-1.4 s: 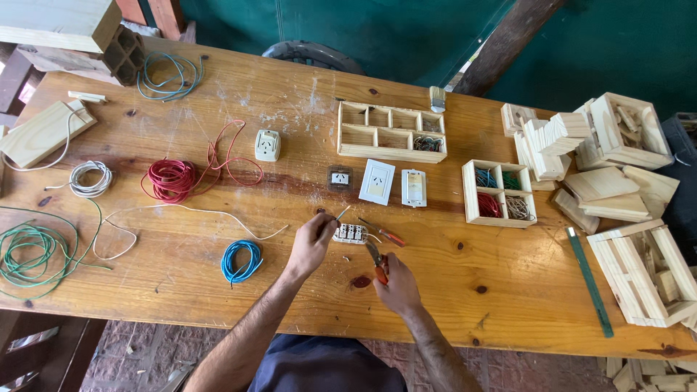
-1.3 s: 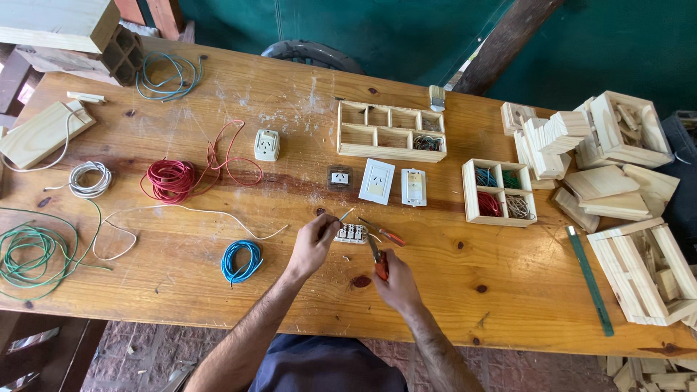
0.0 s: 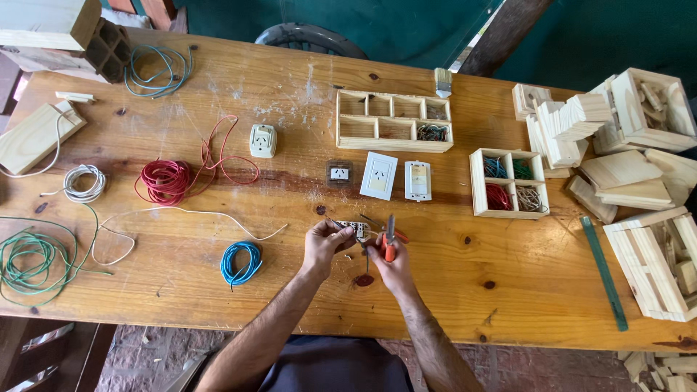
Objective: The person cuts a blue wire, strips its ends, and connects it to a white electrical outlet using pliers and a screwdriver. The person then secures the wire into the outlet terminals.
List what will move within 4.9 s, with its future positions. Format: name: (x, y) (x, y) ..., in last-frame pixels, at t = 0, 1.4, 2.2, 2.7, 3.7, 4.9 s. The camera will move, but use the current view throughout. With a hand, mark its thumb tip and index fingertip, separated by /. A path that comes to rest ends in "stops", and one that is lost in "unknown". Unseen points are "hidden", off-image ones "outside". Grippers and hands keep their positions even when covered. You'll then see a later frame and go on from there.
orange-handled pliers: (389, 242) (393, 227) (391, 230) (390, 230) (384, 224) (393, 218)
short dark blue wire piece: (348, 230) (353, 224) (353, 224) (352, 224) (352, 223) (363, 226)
left hand: (352, 227)/(342, 230) (342, 230)/(340, 225) (343, 229)/(341, 224) (341, 228)/(340, 222) (341, 225)/(341, 221) (365, 229)/(364, 224)
right hand: (365, 249)/(375, 245) (381, 231)/(386, 226) (383, 233)/(389, 226) (381, 234)/(387, 225) (375, 234)/(377, 224) (367, 226)/(377, 220)

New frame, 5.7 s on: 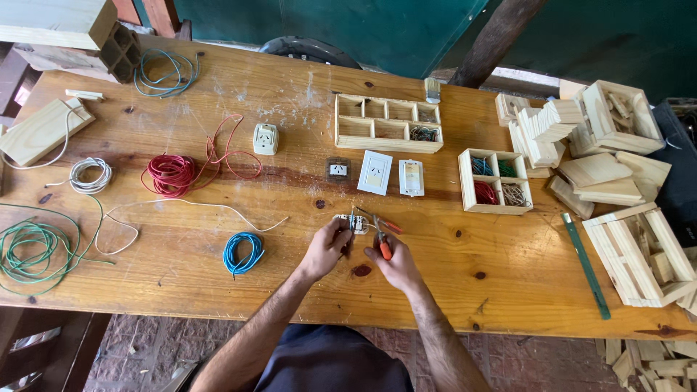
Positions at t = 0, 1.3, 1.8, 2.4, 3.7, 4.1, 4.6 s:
orange-handled pliers: (382, 242) (371, 253) (369, 251) (364, 251) (373, 258) stops
left hand: (349, 234)/(354, 234) (353, 228)/(353, 225) (355, 228)/(353, 226) (352, 226)/(353, 225) (360, 233)/(353, 246) (360, 228)/(363, 223) (354, 230)/(351, 239)
right hand: (365, 250)/(374, 250) (359, 262)/(369, 263) (354, 264)/(364, 266) (352, 262)/(360, 264) (365, 259)/(372, 252) (364, 253)/(373, 249) (357, 253)/(364, 247)

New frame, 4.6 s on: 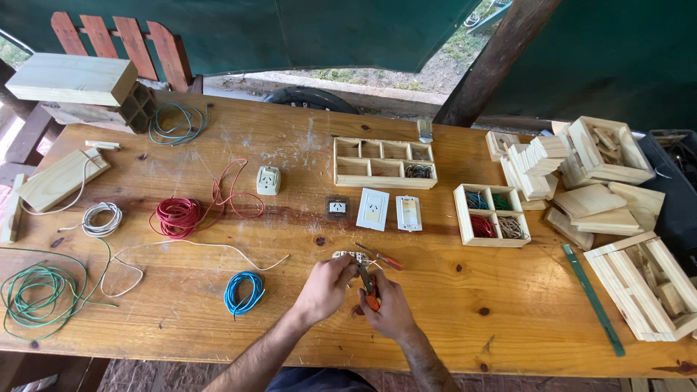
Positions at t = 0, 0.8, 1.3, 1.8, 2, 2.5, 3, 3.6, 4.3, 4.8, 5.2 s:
orange-handled pliers: (370, 292) (375, 295) (378, 301) (377, 298) (379, 295) (383, 296) (382, 299) (360, 300) (363, 305) stops
short dark blue wire piece: (348, 268) (350, 271) (351, 278) (349, 271) (348, 266) (324, 258) (331, 271) (334, 277) (339, 283) (343, 286) (345, 286)
left hand: (353, 267)/(350, 276) (371, 281)/(360, 274) (371, 281)/(358, 276) (372, 273)/(341, 279) (376, 274)/(336, 276) (336, 253)/(330, 265) (340, 269)/(336, 272) (342, 279)/(340, 282) (347, 285)/(345, 285) (349, 287)/(351, 284) (350, 285)/(352, 292)
right hand: (357, 291)/(364, 284) (359, 300)/(365, 300) (365, 304)/(368, 305) (363, 303)/(368, 302) (368, 303)/(372, 297) (381, 309)/(388, 305) (381, 313)/(389, 303) (354, 315)/(363, 311) (361, 320)/(359, 312) stops

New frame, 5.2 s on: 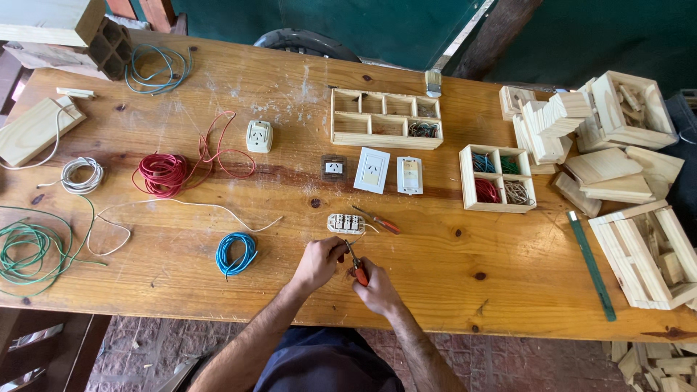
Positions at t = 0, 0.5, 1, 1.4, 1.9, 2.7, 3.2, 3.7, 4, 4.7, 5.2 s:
orange-handled pliers: (357, 267) (353, 265) (351, 270) (350, 269) (352, 277) (352, 270) (353, 274) (353, 274) (351, 278) stops
short dark blue wire piece: (340, 248) (336, 248) (326, 259) (332, 252) (328, 259) (336, 247) (332, 248) (335, 250) (334, 253) stops
left hand: (345, 247)/(347, 254) (341, 247)/(337, 248) (339, 250)/(339, 257) (338, 249)/(337, 247) (338, 254)/(338, 262) (340, 248)/(343, 249) (340, 248)/(343, 247) (349, 254)/(339, 249) (349, 257)/(333, 253) stops
right hand: (355, 281)/(354, 274) (350, 282)/(351, 278) (351, 284)/(351, 278) (349, 283)/(350, 278) (351, 286)/(349, 280) (352, 279)/(354, 269) (350, 281)/(351, 274) (347, 282)/(348, 277) (345, 284)/(345, 281) (351, 290)/(349, 283) (352, 291)/(350, 287)

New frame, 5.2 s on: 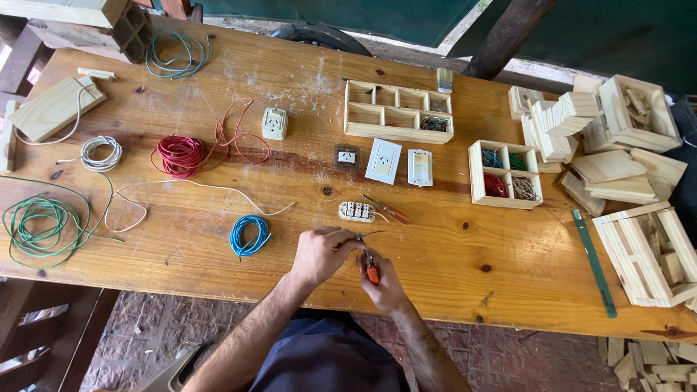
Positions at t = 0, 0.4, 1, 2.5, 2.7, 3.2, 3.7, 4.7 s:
orange-handled pliers: (369, 264) (370, 263) (369, 259) (385, 257) (394, 256) stops
short dark blue wire piece: (348, 240) (350, 237) (345, 229) (329, 231) (328, 231) (359, 231) (365, 210) (363, 207)
left hand: (365, 242)/(356, 239) (365, 240)/(355, 237) (365, 234)/(332, 240) (333, 233)/(336, 234) (337, 232)/(340, 232) (366, 235)/(362, 231) (352, 216)/(349, 212) (348, 209)/(348, 206)
right hand: (363, 275)/(361, 272) (362, 272)/(360, 268) (360, 268)/(361, 264) (385, 273)/(394, 251) (388, 269)/(398, 241) (356, 249)/(368, 233) (383, 222)/(382, 222) (380, 210)/(381, 210)

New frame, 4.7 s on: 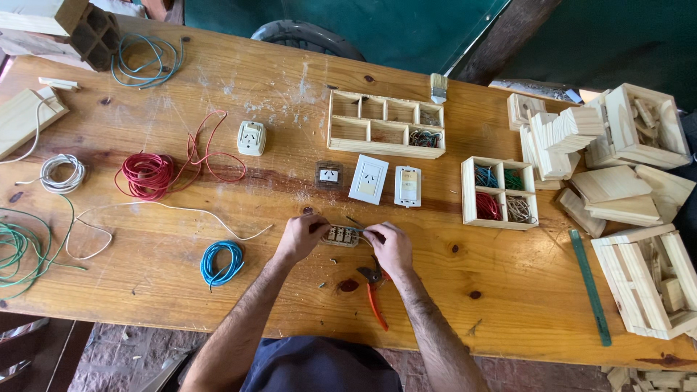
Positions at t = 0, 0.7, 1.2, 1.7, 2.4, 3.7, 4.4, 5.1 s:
short dark blue wire piece: (345, 226) (346, 227) (342, 227) (342, 227) (341, 226) (343, 229) (339, 243) (324, 255)
left hand: (329, 229)/(329, 226) (327, 229)/(328, 225) (328, 229)/(329, 226) (327, 229)/(329, 225) (326, 228)/(326, 225) (333, 234)/(333, 226) (338, 245)/(340, 246) (324, 255)/(330, 257)
right hand: (363, 231)/(364, 231) (363, 234)/(365, 232) (356, 236)/(357, 231) (354, 233)/(356, 231) (355, 234)/(356, 231) (354, 235)/(353, 232) (339, 248)/(338, 246) (338, 272)/(357, 255)

